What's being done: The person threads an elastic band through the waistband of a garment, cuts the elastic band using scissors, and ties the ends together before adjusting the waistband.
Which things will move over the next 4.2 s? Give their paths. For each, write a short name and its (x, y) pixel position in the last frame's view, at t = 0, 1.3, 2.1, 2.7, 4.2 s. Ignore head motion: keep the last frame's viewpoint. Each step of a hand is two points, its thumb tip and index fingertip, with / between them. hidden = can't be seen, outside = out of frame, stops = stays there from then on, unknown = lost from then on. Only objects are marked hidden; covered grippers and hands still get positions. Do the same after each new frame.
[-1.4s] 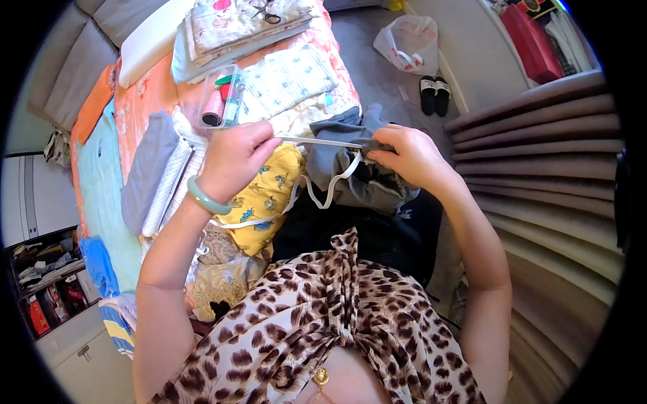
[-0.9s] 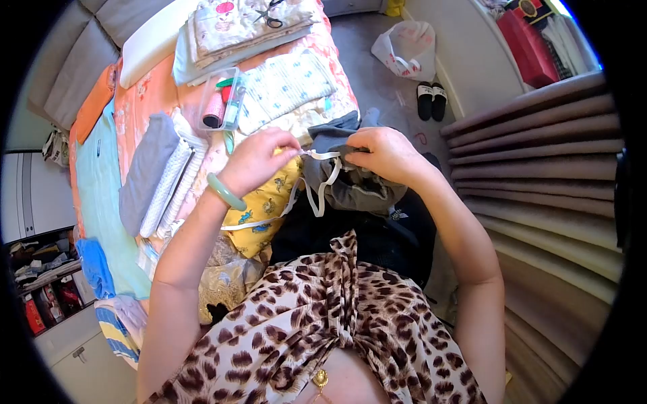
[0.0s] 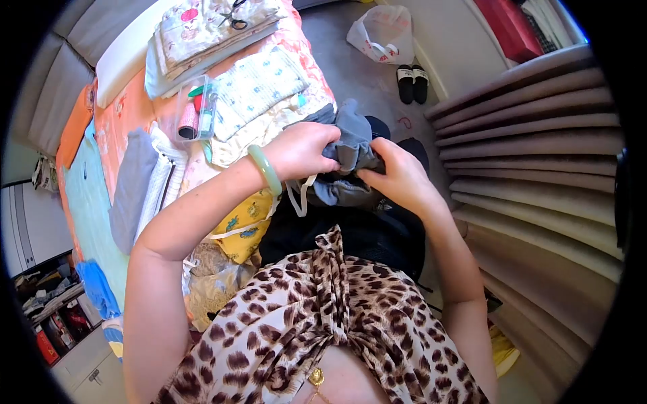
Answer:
gray shorts: (349, 151) (339, 160) (324, 161) (329, 146) (320, 144)
left hand: (332, 162)/(328, 147) (324, 136)/(319, 134) (307, 169)/(306, 129) (326, 107)/(334, 98) (284, 114)/(293, 109)
right hand: (364, 174)/(375, 155) (341, 143)/(340, 111) (342, 149)/(338, 139) (351, 119)/(357, 99) (366, 128)/(371, 113)

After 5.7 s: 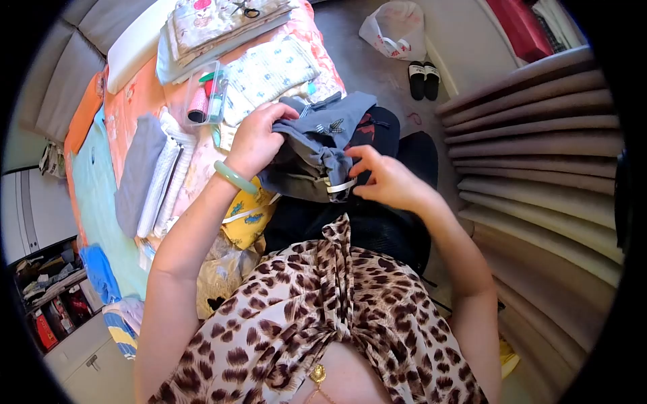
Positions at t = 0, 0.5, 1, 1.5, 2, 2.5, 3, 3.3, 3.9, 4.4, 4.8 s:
gray shorts: (318, 146) (309, 140) (306, 138) (303, 134) (311, 132) (317, 134) (314, 138) (333, 140) (335, 131) (339, 129) (342, 127)
white elastic band: (341, 186) (351, 190) (346, 179) (327, 174) (344, 167) (365, 156) (383, 175) (372, 181) (364, 178) (378, 163) (344, 171)
thin pink thread: hidden hidden hidden hidden hidden (399, 176) (477, 188) (391, 192) hidden hidden hidden
left hand: (276, 134)/(293, 118) (308, 208)/(313, 186) (296, 179)/(311, 162) (305, 177)/(315, 160) (307, 178)/(325, 160) (293, 168)/(314, 155) (275, 176)/(290, 161) (316, 196)/(331, 184) (318, 181)/(331, 167) (328, 163)/(335, 152) (323, 164)/(331, 154)
right hand: (360, 193)/(349, 154) (358, 198)/(357, 191) (363, 190)/(365, 191) (332, 182)/(340, 168) (361, 177)/(361, 174) (425, 175)/(420, 179) (501, 186)/(497, 194) (403, 198)/(401, 188) (363, 201)/(366, 156) (376, 170)/(372, 150) (380, 180)/(375, 159)

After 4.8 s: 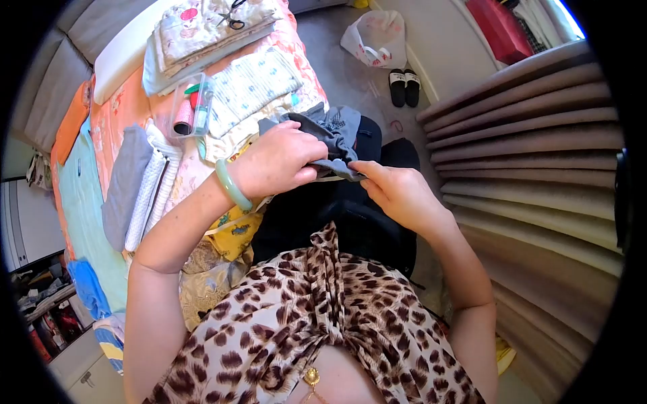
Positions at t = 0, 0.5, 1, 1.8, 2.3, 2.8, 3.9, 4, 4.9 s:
gray shorts: (326, 136) (334, 141) (333, 109) (303, 151) (324, 141) (290, 126) (261, 131) (263, 133) (273, 143)
white elastic band: (329, 180) (333, 178) (377, 157) (344, 196) (416, 120) (486, 119) (330, 141) (327, 142) (313, 156)
left hand: (309, 173)/(315, 163) (319, 186)/(330, 154) (231, 118)/(227, 98) (256, 167)/(263, 152) (248, 169)/(228, 148) (134, 146)/(114, 156) (294, 186)/(288, 167) (293, 184)/(288, 175) (257, 178)/(268, 163)
right hand: (364, 186)/(358, 166) (381, 165)/(380, 153) (489, 120)/(479, 113) (373, 169)/(350, 152) (421, 144)/(422, 139) (479, 136)/(475, 121) (319, 181)/(310, 168) (322, 180)/(319, 170) (323, 181)/(324, 175)

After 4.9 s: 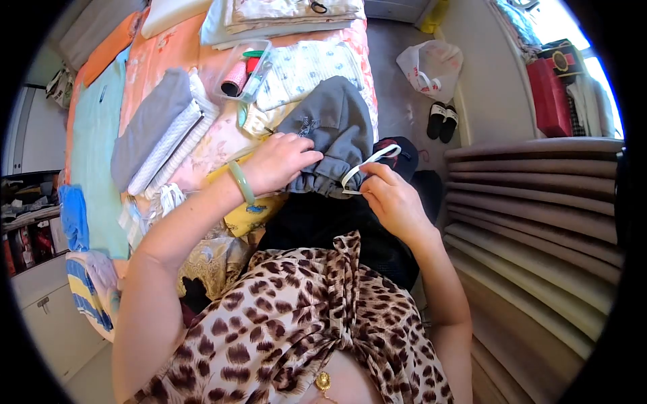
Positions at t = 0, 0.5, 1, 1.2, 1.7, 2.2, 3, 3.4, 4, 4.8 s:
gray shorts: (326, 136) (314, 129) (323, 133) (328, 133) (331, 129) (323, 41) (330, 130) (332, 147) (320, 140) (305, 147)
white elastic band: (366, 165) (374, 178) (381, 175) (386, 174) (389, 170) (485, 39) (421, 115) (414, 128) (374, 129) (334, 146)
left hand: (298, 165)/(315, 154) (253, 101)/(263, 93) (283, 123)/(289, 118) (289, 133)/(289, 129) (336, 190)/(345, 166) outside (306, 117)/(315, 98) (399, 142)/(399, 128) (352, 134)/(352, 136) (312, 156)/(315, 155)
right hand: (367, 191)/(371, 186) (386, 204)/(389, 198) (393, 191)/(396, 185) (400, 183)/(402, 177) (389, 173)/(393, 167) (519, 43)/(511, 41) (435, 113)/(431, 111) (426, 118)/(423, 120) (402, 139)/(393, 133) (367, 137)/(356, 123)

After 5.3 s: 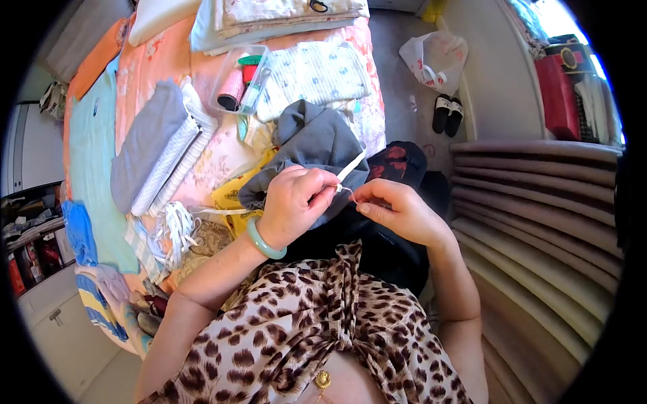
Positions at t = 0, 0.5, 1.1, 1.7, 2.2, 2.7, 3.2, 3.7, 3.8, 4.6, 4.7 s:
white elastic band: (350, 169) (359, 174) (358, 166) (378, 175) (388, 181) (387, 179) (386, 179) (386, 184) (385, 182) (379, 172) (378, 170)
black-handled scissors: (316, 5) (316, 5) outside (389, 187) (413, 202) (410, 202) (408, 203) (406, 204) (418, 207) (389, 223) (386, 221)
left hand: (331, 188)/(332, 183) (344, 208)/(339, 201) (333, 187)/(336, 188) (366, 204)/(362, 200) (387, 218)/(384, 214) (384, 214)/(383, 212) (379, 213)/(378, 210) (380, 214)/(378, 214) (378, 208)/(375, 211) (364, 195)/(363, 195) (363, 191)/(363, 191)
right hand: (363, 208)/(357, 198) (350, 35)/(347, 25) (319, 4)/outside (378, 211)/(375, 182) (401, 221)/(399, 197) unknown

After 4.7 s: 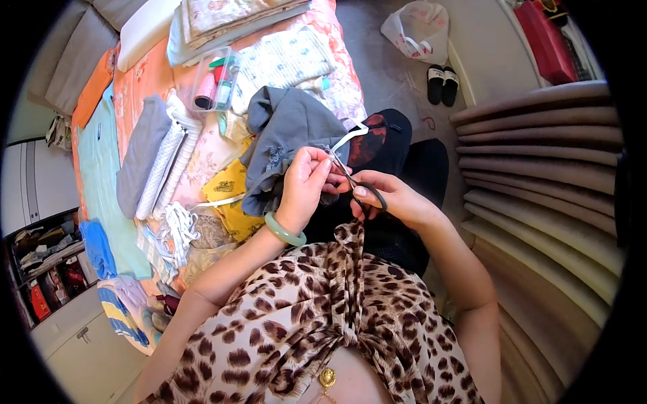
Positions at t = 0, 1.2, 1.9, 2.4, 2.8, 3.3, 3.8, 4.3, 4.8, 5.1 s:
white elastic band: (349, 138) (353, 134) (343, 152) (343, 152) (343, 152) (343, 152) (343, 152) (338, 158) (348, 154) (345, 159)
black-handled scissors: (353, 184) (347, 171) (288, 64) (273, 59) (273, 59) (281, 50) stops
left hand: (326, 158)/(328, 159) (334, 160)/(330, 160) (237, 95)/(243, 95) (225, 93)/(229, 95) (245, 67)/(250, 69) (315, 62)/(317, 64) (403, 27)/(417, 18) (291, 180)/(295, 176) (336, 182)/(329, 171) (338, 179)/(330, 174)
right hand: (354, 188)/(341, 190) (340, 173)/(350, 172) (284, 74)/(294, 56) (276, 65)/(278, 52) (281, 66)/(281, 61) (344, 97)/(342, 93) (400, 172)/(394, 166) (346, 187)/(345, 174) (341, 178)/(344, 175) (348, 175)/(350, 173)

